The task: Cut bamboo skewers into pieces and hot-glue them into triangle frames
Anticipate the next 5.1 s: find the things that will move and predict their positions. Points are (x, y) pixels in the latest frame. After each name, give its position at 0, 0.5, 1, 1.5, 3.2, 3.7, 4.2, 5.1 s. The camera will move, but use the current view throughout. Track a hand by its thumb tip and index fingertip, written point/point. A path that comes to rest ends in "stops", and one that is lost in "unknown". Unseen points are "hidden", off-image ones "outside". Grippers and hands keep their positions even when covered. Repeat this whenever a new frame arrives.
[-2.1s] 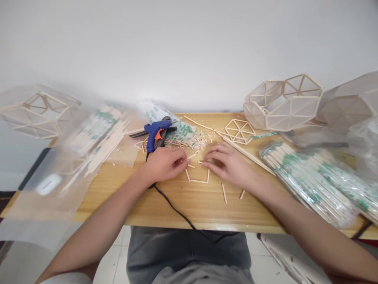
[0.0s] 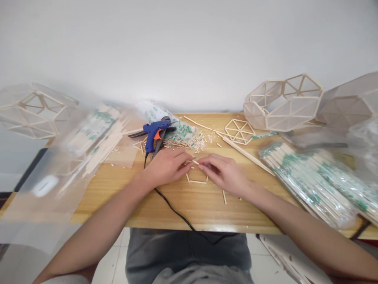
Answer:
left hand: (192, 163)/(191, 161) (189, 159)/(189, 160) (183, 159)/(182, 162) (192, 163)/(191, 163) (189, 159)/(184, 161) (188, 160)/(184, 161) (186, 161)/(182, 163) (191, 161)/(185, 164)

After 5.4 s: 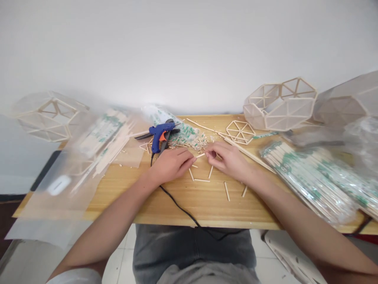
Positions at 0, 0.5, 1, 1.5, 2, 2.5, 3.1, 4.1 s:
right hand: (208, 155)/(206, 158) (206, 156)/(203, 157) (212, 152)/(211, 155) (227, 155)/(226, 156) (229, 158)/(228, 161) (229, 158)/(231, 162) (230, 156)/(234, 162) (217, 144)/(222, 139)

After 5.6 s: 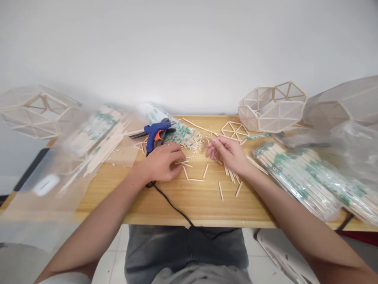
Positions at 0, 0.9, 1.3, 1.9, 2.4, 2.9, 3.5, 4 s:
short bamboo stick: (182, 162) (182, 162) (187, 161) (189, 164) (188, 165) (191, 157) (191, 160) (193, 160)
left hand: (180, 165)/(183, 164) (180, 169)/(188, 162) (182, 162)/(187, 161) (181, 163)/(186, 163) (183, 163)/(183, 165) (186, 156)/(186, 157) (193, 162)/(193, 163) (189, 160)/(195, 159)
right hand: (211, 139)/(208, 148) (202, 155)/(215, 154) (200, 156)/(214, 155) (203, 150)/(210, 156) (202, 151)/(205, 152) (203, 149)/(203, 151) (197, 162)/(198, 163) (197, 156)/(197, 154)

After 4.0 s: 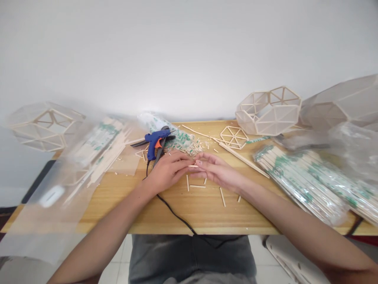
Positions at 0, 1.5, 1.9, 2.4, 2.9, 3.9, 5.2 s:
short bamboo stick: (193, 166) hidden (193, 166) (193, 167) (191, 165) (188, 163) (193, 177)
short bamboo stick: (198, 186) (198, 186) (198, 186) (198, 186) (198, 186) (198, 186) (200, 177)
left hand: (190, 167)/(195, 166) (193, 170)/(198, 168) (191, 168)/(196, 166) (193, 169)/(197, 167) (193, 170)/(196, 169) (187, 165)/(192, 156) (190, 171)/(192, 173)
right hand: (196, 162)/(196, 160) (194, 171)/(189, 161) (195, 166)/(192, 159) (196, 168)/(192, 160) (193, 170)/(190, 163) (191, 170)/(193, 160) (203, 177)/(196, 176)

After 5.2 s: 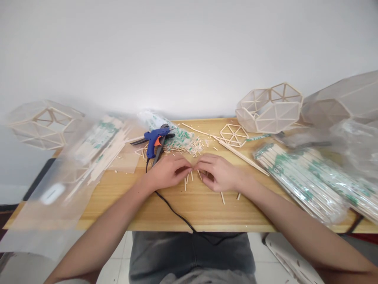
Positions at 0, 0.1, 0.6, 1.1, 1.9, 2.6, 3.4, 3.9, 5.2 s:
short bamboo stick: (185, 184) (185, 184) (185, 184) (185, 178) (187, 174) (187, 173) (186, 175) (188, 173) (187, 172)
left hand: (189, 169)/(191, 171) (183, 171)/(189, 170) (185, 190)/(187, 177) (185, 185)/(186, 175) (187, 179)/(191, 167) (189, 180)/(190, 168) (189, 184)/(190, 167) (188, 180)/(191, 166) (189, 180)/(194, 166)
right hand: (202, 175)/(195, 174) (202, 177)/(194, 173) (200, 178)/(193, 173) (197, 175)/(189, 170) (195, 180)/(188, 164) (201, 169)/(197, 172) (200, 169)/(199, 170) (197, 168)/(196, 169) (199, 174)/(197, 174)

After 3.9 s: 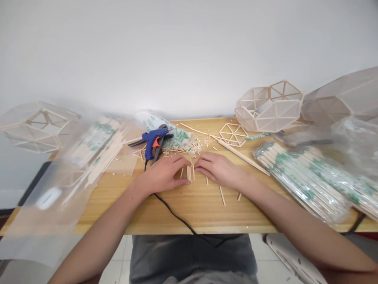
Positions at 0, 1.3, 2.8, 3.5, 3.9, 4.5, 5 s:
left hand: (188, 181)/(190, 167) (188, 181)/(193, 167) (193, 182)/(191, 168) (187, 180)/(189, 167) (189, 181)/(189, 167) (191, 182)/(191, 167) (182, 179)/(180, 170)
right hand: (196, 169)/(196, 170) (198, 175)/(196, 174) (197, 176)/(202, 177) (196, 176)/(196, 174) stops

